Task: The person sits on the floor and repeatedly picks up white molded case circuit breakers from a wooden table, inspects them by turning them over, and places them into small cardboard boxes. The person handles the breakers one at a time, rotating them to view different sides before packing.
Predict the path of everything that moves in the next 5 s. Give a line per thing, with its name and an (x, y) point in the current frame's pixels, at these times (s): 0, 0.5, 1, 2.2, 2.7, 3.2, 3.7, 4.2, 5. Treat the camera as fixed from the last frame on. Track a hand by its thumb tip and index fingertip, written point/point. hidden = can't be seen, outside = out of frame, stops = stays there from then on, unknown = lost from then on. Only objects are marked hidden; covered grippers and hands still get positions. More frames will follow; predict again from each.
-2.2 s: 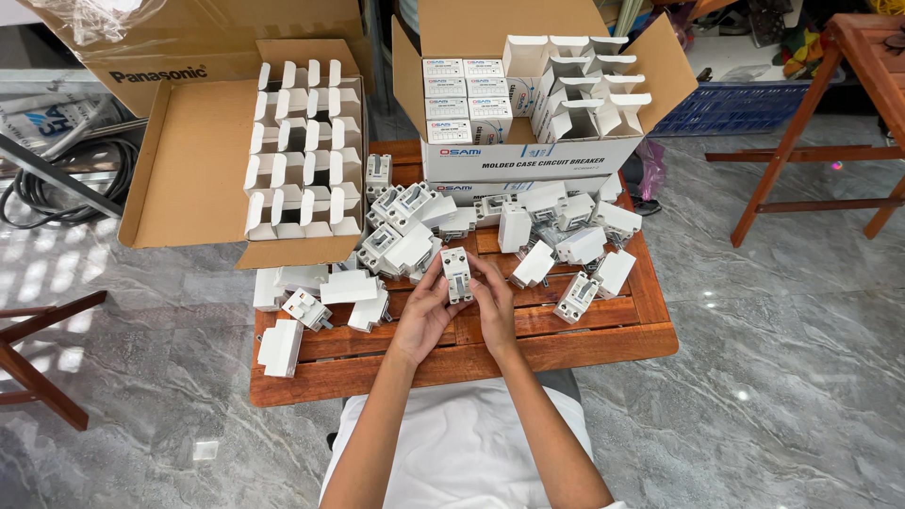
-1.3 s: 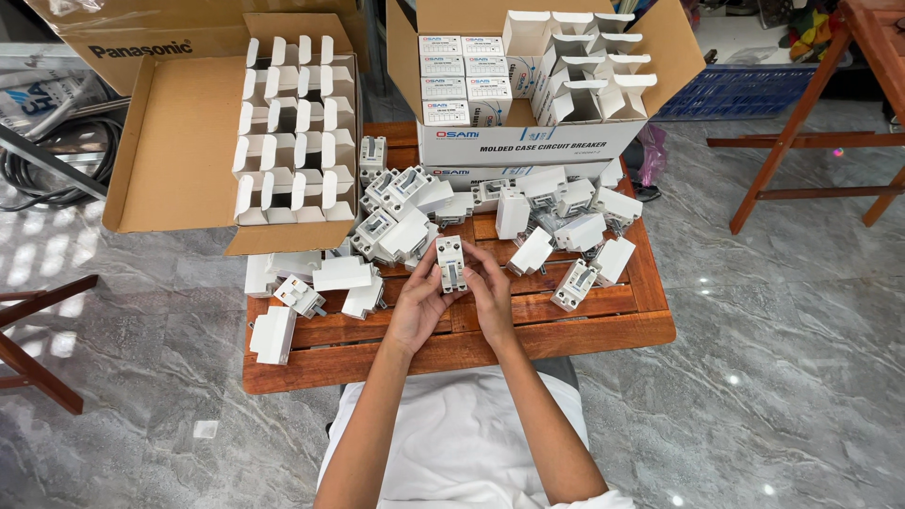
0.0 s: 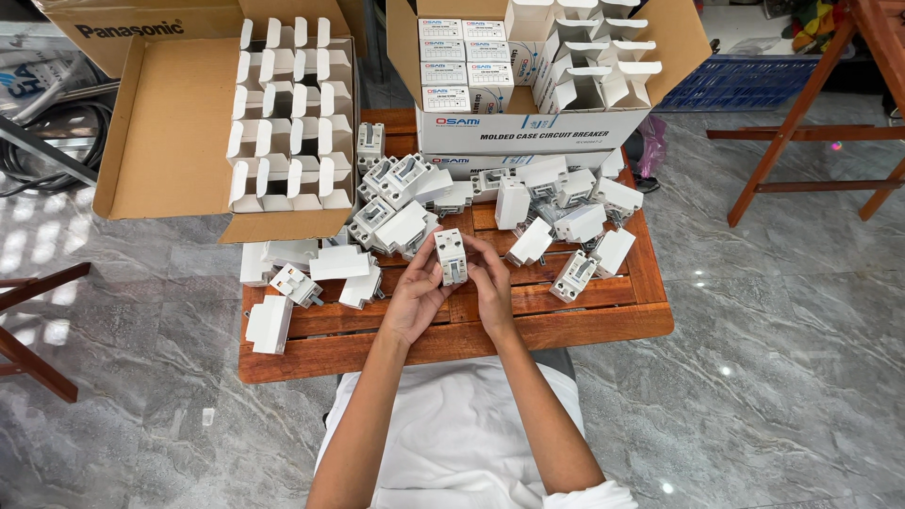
left hand: (443, 265)/(439, 229) (440, 258)/(444, 232) (442, 262)/(445, 240) (451, 271)/(438, 232) (439, 261)/(439, 234) (432, 255)/(436, 230) (425, 253)/(431, 231) (429, 257)/(433, 234) (443, 270)/(437, 237)
right hand: (470, 261)/(459, 232) (472, 253)/(460, 225) (475, 256)/(460, 233) (454, 263)/(459, 237) (469, 255)/(455, 230) (445, 282)/(453, 230) (432, 280)/(437, 249) (444, 273)/(450, 260) (473, 262)/(473, 228)

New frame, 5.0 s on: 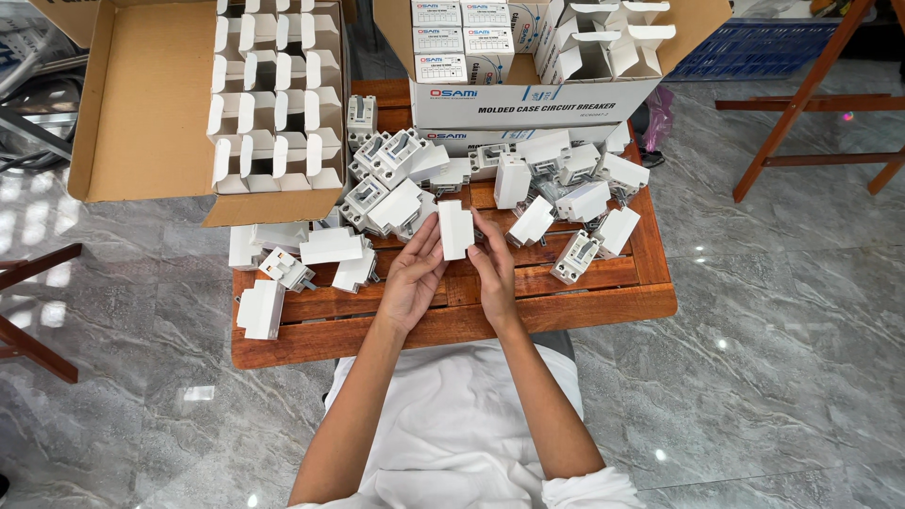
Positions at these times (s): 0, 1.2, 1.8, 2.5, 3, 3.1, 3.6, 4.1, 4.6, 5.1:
left hand: (441, 250)/(435, 215) (430, 246)/(430, 216) (423, 244)/(428, 229) (427, 241)/(433, 225) (432, 244)/(432, 218) (430, 244)/(430, 218) (434, 241)/(437, 217) (428, 231)/(443, 218) (427, 224)/(444, 213) (429, 233)/(446, 222)
right hand: (473, 242)/(473, 206) (461, 247)/(468, 214) (456, 254)/(463, 224) (472, 243)/(471, 210) (466, 241)/(456, 216) (465, 242)/(455, 218) (462, 249)/(455, 225) (461, 247)/(460, 217) (454, 243)/(457, 211) (462, 248)/(464, 217)

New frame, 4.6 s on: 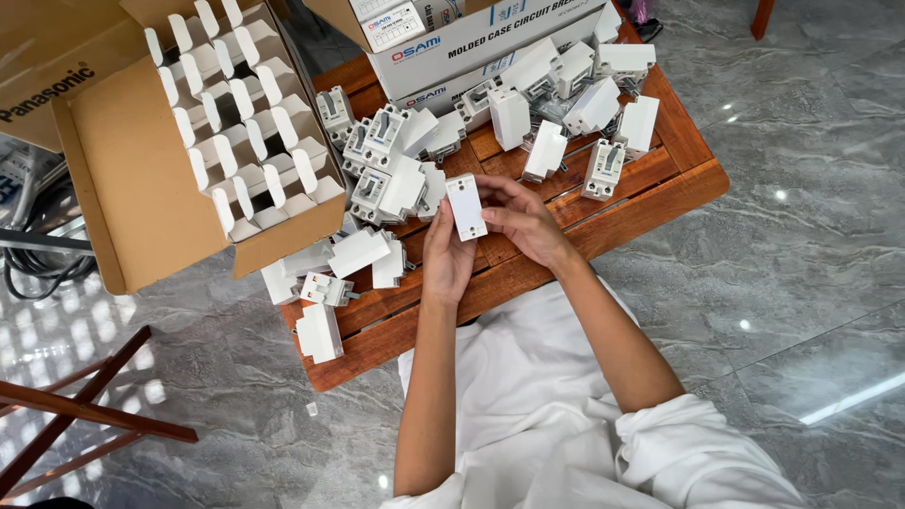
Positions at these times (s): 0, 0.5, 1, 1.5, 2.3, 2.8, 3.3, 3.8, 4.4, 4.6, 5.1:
white circuit breaker: (465, 206) (473, 214) (479, 216) (472, 214) (487, 196) (480, 203) (477, 197) (498, 184) stops
left hand: (445, 202)/(458, 184) (451, 210)/(464, 191) (453, 211)/(461, 190) (454, 210)/(463, 188) (476, 216)/(456, 182) (458, 213)/(451, 185) (457, 213)/(450, 186) (482, 215)/(479, 190) (495, 224)/(488, 194) stops
right hand: (480, 212)/(471, 177) (491, 215)/(480, 181) (497, 210)/(485, 184) (492, 213)/(480, 182) (503, 195)/(489, 166) (495, 214)/(487, 166) (494, 209)/(485, 170) (519, 183)/(503, 163) (522, 183)/(502, 176) stops

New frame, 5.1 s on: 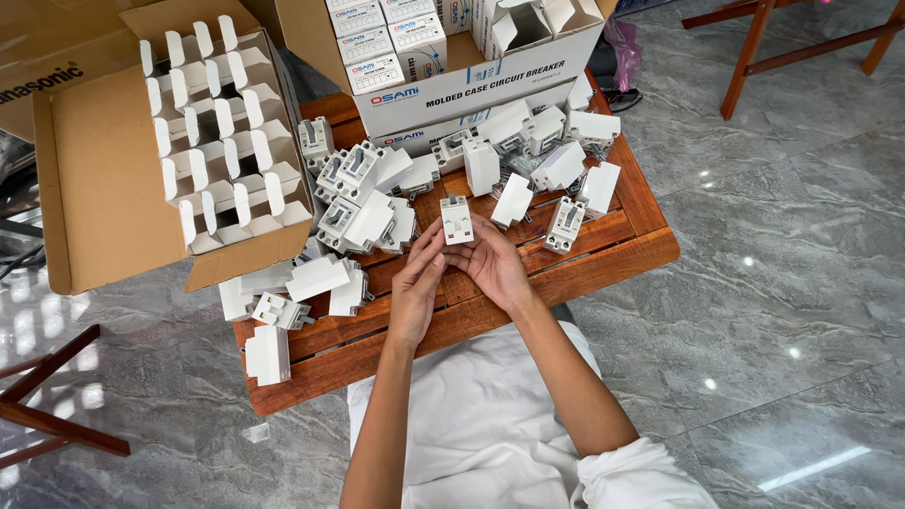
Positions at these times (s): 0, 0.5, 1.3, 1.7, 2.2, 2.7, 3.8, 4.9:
white circuit breaker: (457, 221) (454, 224) (460, 248) (457, 253) (453, 249) (446, 246) (461, 232) (509, 238)
small white Osami box: (520, 28) (520, 28) (520, 28) (520, 28) (520, 28) (520, 28) (520, 28) (425, 274)
left hand: (442, 255)/(441, 225) (442, 256)/(441, 229) (464, 267)/(444, 242) (466, 269)/(449, 235) (463, 268)/(443, 231) (453, 264)/(429, 220) (547, 58)/(515, 42) (452, 285)/(403, 249)
right hand: (474, 221)/(458, 210) (477, 224)/(462, 211) (468, 225)/(460, 226) (468, 226)/(453, 224) (462, 227)/(448, 221) (459, 230)/(442, 220) (446, 241)/(450, 212) (499, 238)/(511, 213)

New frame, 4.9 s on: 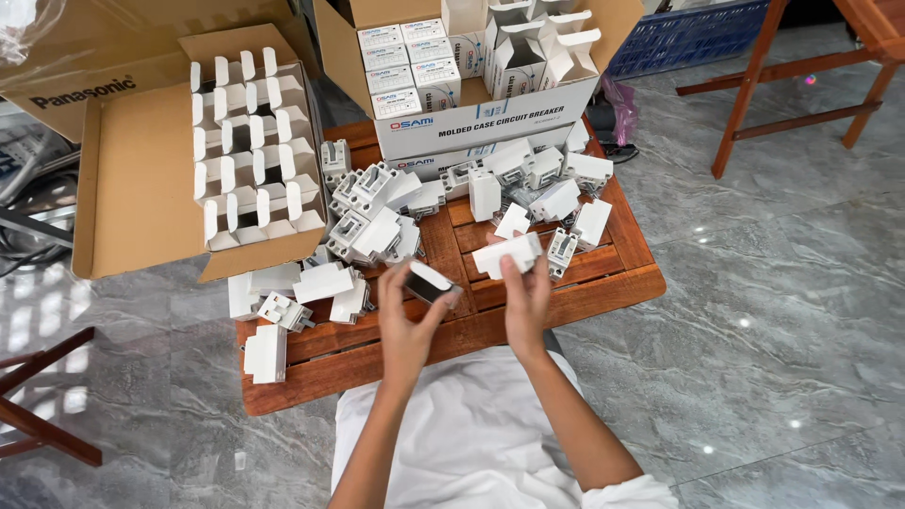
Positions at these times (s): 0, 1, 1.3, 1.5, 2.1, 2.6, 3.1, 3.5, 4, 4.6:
white circuit breaker: (509, 256) (433, 277) (434, 281) (433, 282) (441, 286) stops
small white Osami box: (428, 284) (436, 290) stops
small clear bag of screws: (525, 197) (525, 197) (525, 197) (525, 197) (525, 197) (526, 202) (510, 214) (491, 230) (470, 269) hidden
left hand: (453, 296)/(410, 259) (468, 306)/(426, 266) (467, 306)/(427, 266) (466, 305)/(428, 268) (473, 303)/(426, 266) (474, 308)/(427, 270) stops
right hand: (500, 254)/(512, 234) (422, 292)/(436, 256) (432, 296)/(440, 266) (432, 298)/(437, 280) (530, 225)/(528, 221) (523, 201)/(526, 202) (523, 209)/(519, 208) (500, 231)/(494, 224) (485, 275)/(474, 263) (465, 300)/(460, 305)

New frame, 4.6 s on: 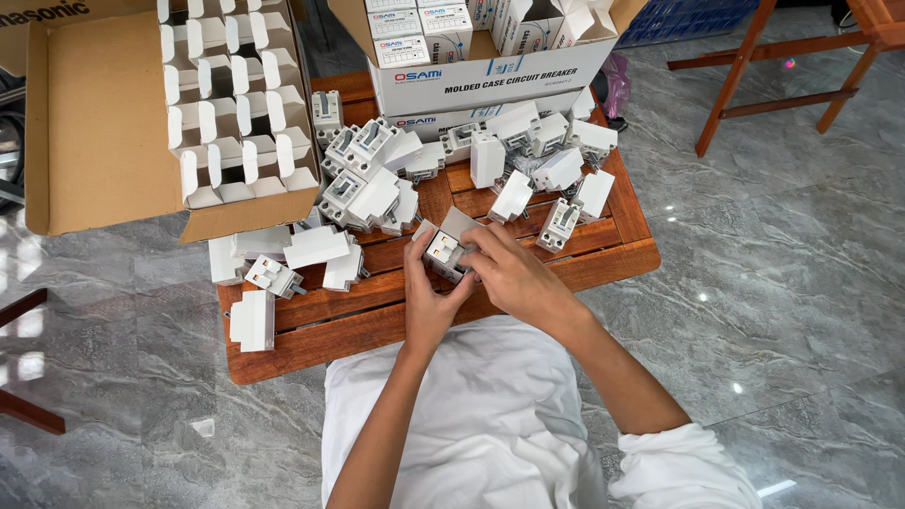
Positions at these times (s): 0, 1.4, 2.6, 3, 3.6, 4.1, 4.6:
small white Osami box: (451, 253) (448, 253) (451, 254) (454, 253) (452, 244) (481, 1) (452, 43)
left hand: (475, 272)/(430, 228) (462, 265)/(445, 238) (463, 273)/(435, 233) (463, 275)/(433, 228) (453, 265)/(445, 229) (482, 24)/outside (444, 57)/(451, 40)
right hand: (476, 261)/(471, 266) (454, 259)/(450, 233) (436, 267)/(438, 259) (453, 266)/(471, 238) (466, 258)/(469, 215) (479, 252)/(481, 222) (480, 248)/(472, 229)

